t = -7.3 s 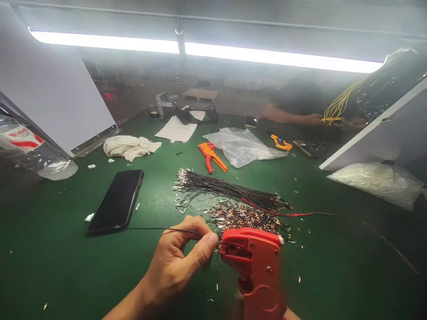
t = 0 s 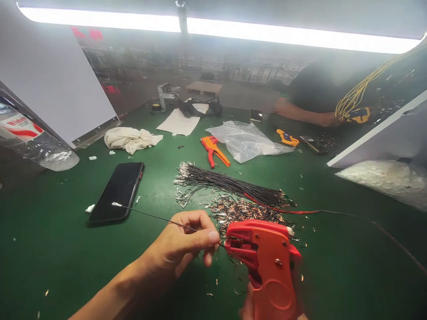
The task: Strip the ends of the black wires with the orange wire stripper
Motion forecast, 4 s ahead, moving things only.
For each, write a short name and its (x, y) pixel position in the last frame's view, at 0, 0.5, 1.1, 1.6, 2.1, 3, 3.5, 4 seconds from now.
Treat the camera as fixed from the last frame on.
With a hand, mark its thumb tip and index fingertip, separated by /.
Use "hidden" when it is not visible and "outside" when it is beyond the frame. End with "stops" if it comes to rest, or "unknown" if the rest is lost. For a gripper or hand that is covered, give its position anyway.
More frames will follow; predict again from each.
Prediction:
red and orange wire stripper: hidden (326, 241) (320, 256) (298, 250) (299, 248) (290, 242) (288, 238) (294, 244)
single black wire: (169, 220) (161, 242) (168, 268) (254, 284) (253, 278) (179, 288) (184, 281) (166, 255)
left hand: (223, 233)/(209, 244) (233, 245)/(221, 254) (236, 264)/(229, 277) (238, 279)/(239, 316) (233, 277)/(236, 315) (230, 255)/(225, 280) (231, 252)/(226, 270) (203, 230)/(208, 256)

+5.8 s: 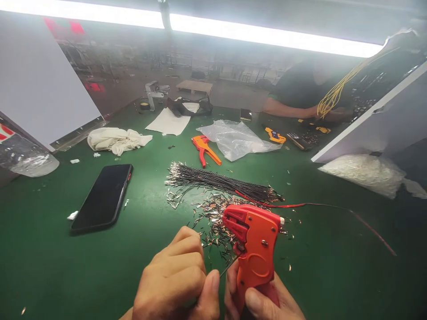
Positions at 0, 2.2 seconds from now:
red and orange wire stripper: (257, 249) (258, 263)
single black wire: (224, 271) (156, 239)
left hand: (203, 262)/(202, 311) (196, 224)/(178, 274)
right hand: (250, 293)/(231, 292) (249, 273)/(231, 256)

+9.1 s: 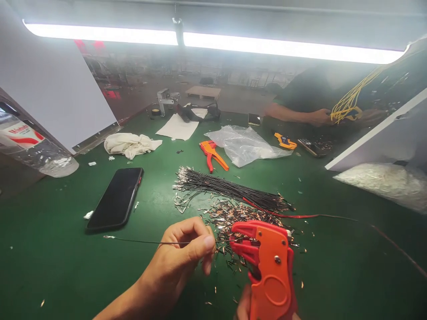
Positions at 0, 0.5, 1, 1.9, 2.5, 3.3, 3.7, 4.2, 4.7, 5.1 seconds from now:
red and orange wire stripper: hidden (311, 246) (324, 256) (295, 281) (307, 237) (288, 246) (302, 239) (284, 254) (277, 248) (278, 251)
single black wire: (162, 243) (163, 252) (180, 276) (250, 280) (185, 300) (192, 316) (166, 302) (150, 280) (134, 273) (156, 293)
left hand: (217, 237)/(204, 259) (224, 244)/(210, 260) (236, 270)/(228, 284) (238, 282)/(234, 306) (227, 257)/(227, 272) (237, 276)/(237, 291) (217, 255)/(220, 271) (200, 244)/(204, 264) (189, 235)/(193, 263) (192, 250)/(196, 274)

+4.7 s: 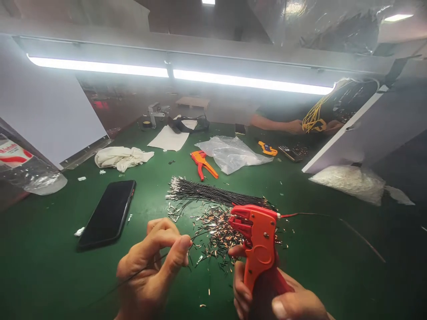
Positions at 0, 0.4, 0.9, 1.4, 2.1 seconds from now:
red and orange wire stripper: (259, 244) (258, 245) (253, 251) (252, 261) (252, 265)
single black wire: (137, 274) (156, 291) (170, 300) (147, 303) (148, 317)
left hand: (183, 238)/(188, 262) (186, 251)/(190, 271) (195, 263)/(196, 295) (204, 264)/(205, 300) (206, 271)/(202, 301)
right hand: outside/(233, 255) (270, 311)/(229, 264) outside/(226, 284) outside/(225, 296) outside/(230, 316)

